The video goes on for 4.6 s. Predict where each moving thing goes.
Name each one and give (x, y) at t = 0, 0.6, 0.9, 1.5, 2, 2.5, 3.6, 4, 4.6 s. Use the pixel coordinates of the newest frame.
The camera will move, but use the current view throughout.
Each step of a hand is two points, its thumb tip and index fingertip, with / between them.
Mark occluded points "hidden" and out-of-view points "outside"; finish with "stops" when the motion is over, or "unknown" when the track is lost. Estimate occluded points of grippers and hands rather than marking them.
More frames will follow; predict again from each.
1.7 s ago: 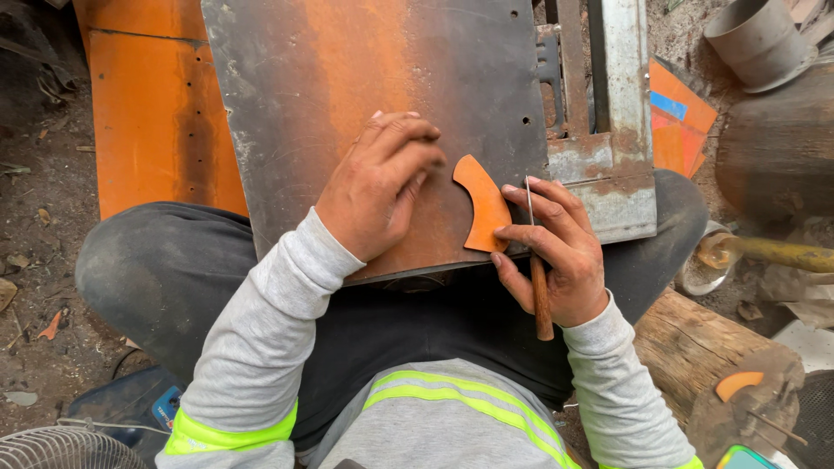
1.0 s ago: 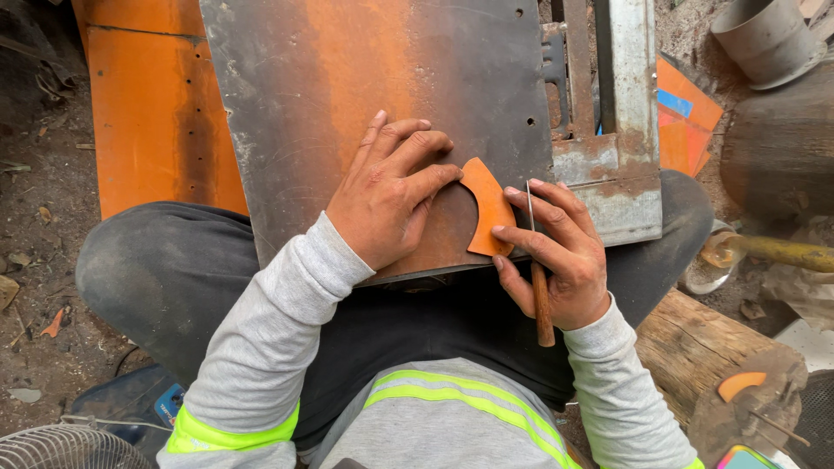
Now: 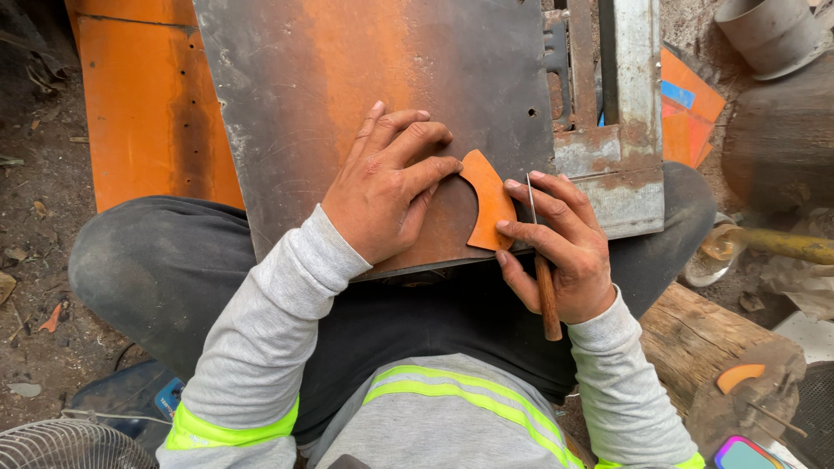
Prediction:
left hand: (431, 186)/(454, 162) (431, 185)/(454, 162) (424, 172)/(452, 141) (410, 183)/(452, 160) (412, 189)/(457, 165) (412, 190)/(457, 165) (418, 189)/(457, 164) (417, 189)/(456, 164) (487, 250)/(497, 198)

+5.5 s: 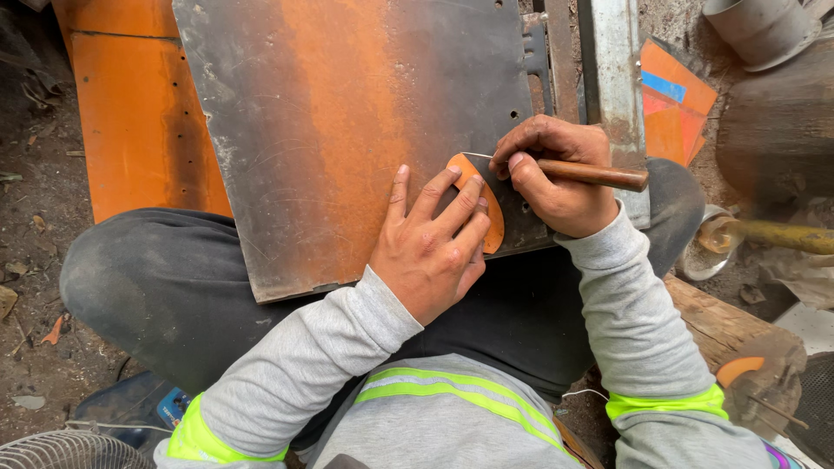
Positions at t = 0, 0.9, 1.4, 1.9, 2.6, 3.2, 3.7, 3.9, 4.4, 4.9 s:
wooden-handled metal scriber: (568, 171) (526, 254) (525, 253) (529, 253) (565, 179) (558, 188) (574, 237) (577, 273) (619, 340) (547, 305)
left hand: (475, 251)/(480, 210) (456, 233)/(471, 183) (431, 190)/(442, 142) (474, 240)/(472, 191) (473, 244)/(470, 203) (477, 248)/(474, 202) (479, 248)/(476, 202) (480, 248)/(477, 203) (477, 248)/(486, 200) (464, 234)/(487, 208)
right hand: (517, 154)/(504, 152) (487, 244)/(490, 213) (486, 246)/(490, 217) (501, 240)/(496, 211) (527, 161)/(511, 160) (523, 169)/(507, 167) (545, 217)/(527, 209) (549, 248)/(535, 238) (573, 317)/(555, 306) (517, 287)/(507, 278)

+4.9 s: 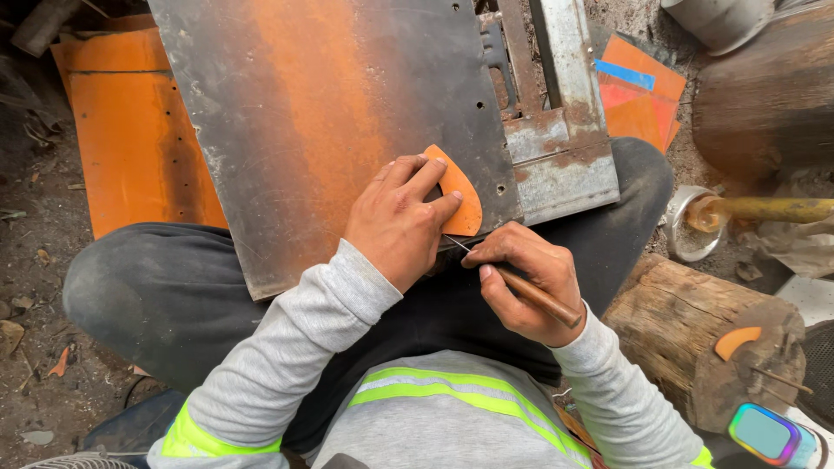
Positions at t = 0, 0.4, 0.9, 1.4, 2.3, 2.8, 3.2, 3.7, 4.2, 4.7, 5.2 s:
curved orange template piece: (460, 189) (459, 186) (459, 183) (460, 179) (445, 170) (449, 169) (454, 177) (456, 185) (445, 172) (442, 170) (449, 195)
wooden-handled metal scriber: (516, 283) (514, 276) (527, 281) (610, 133) (429, 89) (444, 78) (526, 57) (537, 152) (462, 157) (454, 160) (455, 153)
left hand: (435, 224)/(455, 197) (446, 223)/(455, 193) (444, 225)/(455, 193) (470, 228)/(462, 199) (477, 228)/(464, 209) (478, 229)/(468, 209) (465, 227)/(462, 200) (453, 227)/(431, 150) (453, 233)/(418, 148) stops
right hand: (487, 268)/(477, 260) (480, 260)/(473, 252) (502, 260)/(499, 250) (545, 139)/(546, 140) (402, 121)/(420, 120) (414, 105)/(436, 113) (488, 65)/(490, 85) (489, 160)/(489, 161) (441, 185)/(448, 180) (439, 189)/(444, 177) (433, 165)/(437, 155)

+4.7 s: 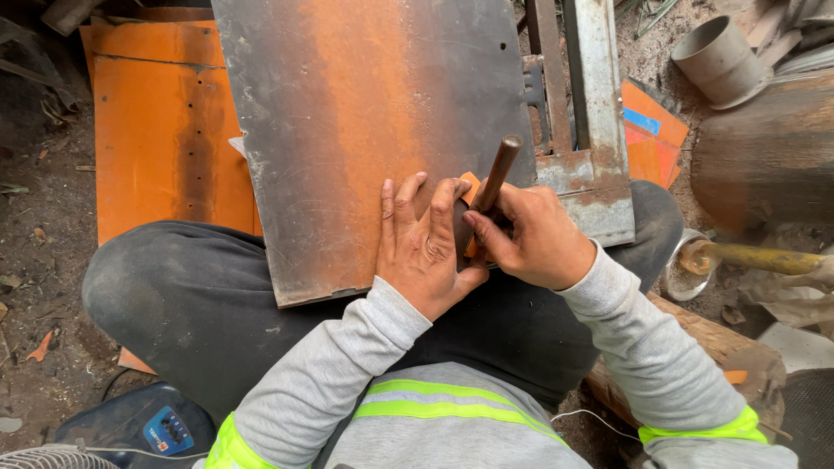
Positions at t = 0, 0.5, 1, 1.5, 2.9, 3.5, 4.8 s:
curved orange template piece: (476, 201) (480, 226) (481, 233) (486, 215) (495, 222) (444, 231) (347, 259)
wooden-handled metal scriber: (489, 193) (494, 188) (493, 184) (607, 212) (684, 277) (612, 238) (578, 246)
left hand: (479, 262)/(456, 177) (479, 264)/(457, 177) (480, 267)/(454, 176) (474, 255)/(483, 193) (485, 251)/(489, 210) (422, 273)/(420, 241) (303, 249)/(311, 242)
right hand: (471, 219)/(477, 208) (470, 196)/(476, 188) (464, 193)/(475, 189) (571, 200)/(564, 193) (635, 250)/(626, 244) (582, 203)/(576, 191) (563, 210)/(552, 202)

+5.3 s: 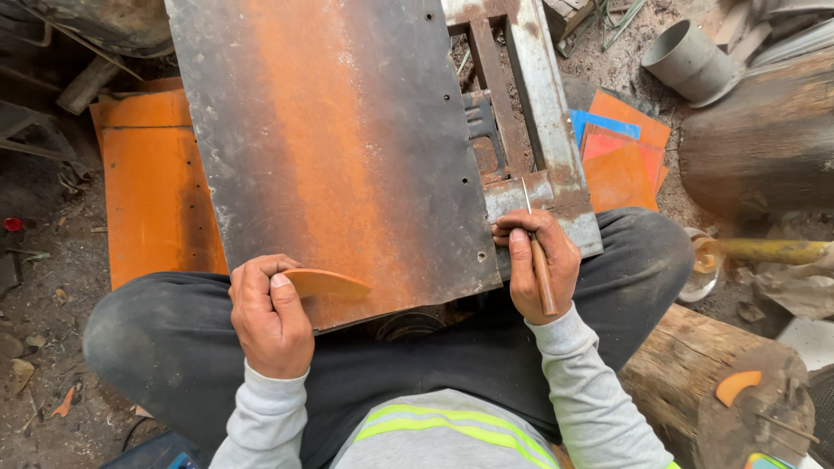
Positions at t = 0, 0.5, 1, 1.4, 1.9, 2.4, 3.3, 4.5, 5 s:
curved orange template piece: (323, 283) (338, 139) (424, 150) (283, 53) (273, 52) (431, 137) (429, 151) (428, 160) (438, 132)
wooden-handled metal scriber: (538, 257) (551, 258) (550, 260) (549, 260) (548, 259) (528, 189) (473, 171) (475, 202) (488, 209)
left hand: (279, 274)/(290, 267) (303, 99)/(318, 104) (394, 129)/(401, 114) (256, 76)/(246, 61) (253, 87)/(242, 75) (424, 211)/(408, 186) (356, 145)/(364, 123) (373, 158)/(400, 128) (363, 147)/(386, 119)
right hand: (519, 228)/(506, 221) (530, 229)/(519, 217) (530, 229)/(520, 221) (528, 229)/(518, 222) (530, 229)/(519, 222) (492, 169)/(481, 158) (441, 161)/(449, 141) (450, 211)/(434, 176) (465, 168)/(462, 145)

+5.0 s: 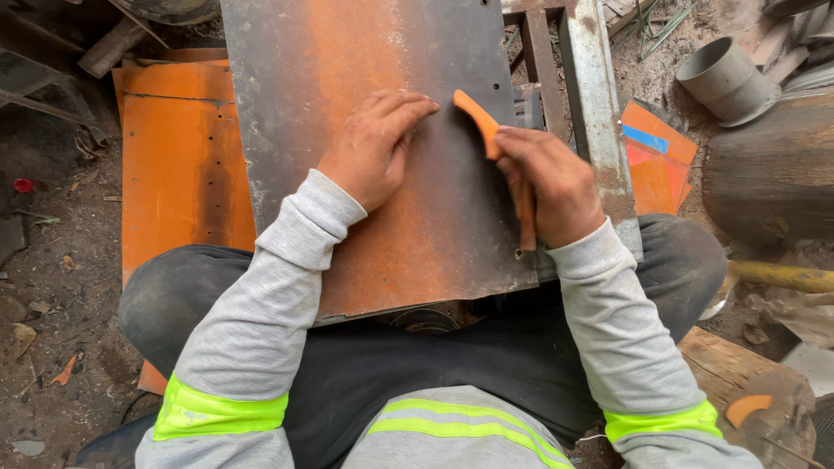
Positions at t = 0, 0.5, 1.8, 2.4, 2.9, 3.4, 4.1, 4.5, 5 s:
curved orange template piece: (481, 121) (484, 142) (464, 143) stops
wooden-handled metal scriber: (524, 202) (506, 106) (511, 185) stops
right hand: (504, 159)/(504, 136) (475, 97)/(471, 88) (473, 193)/(473, 157) stops

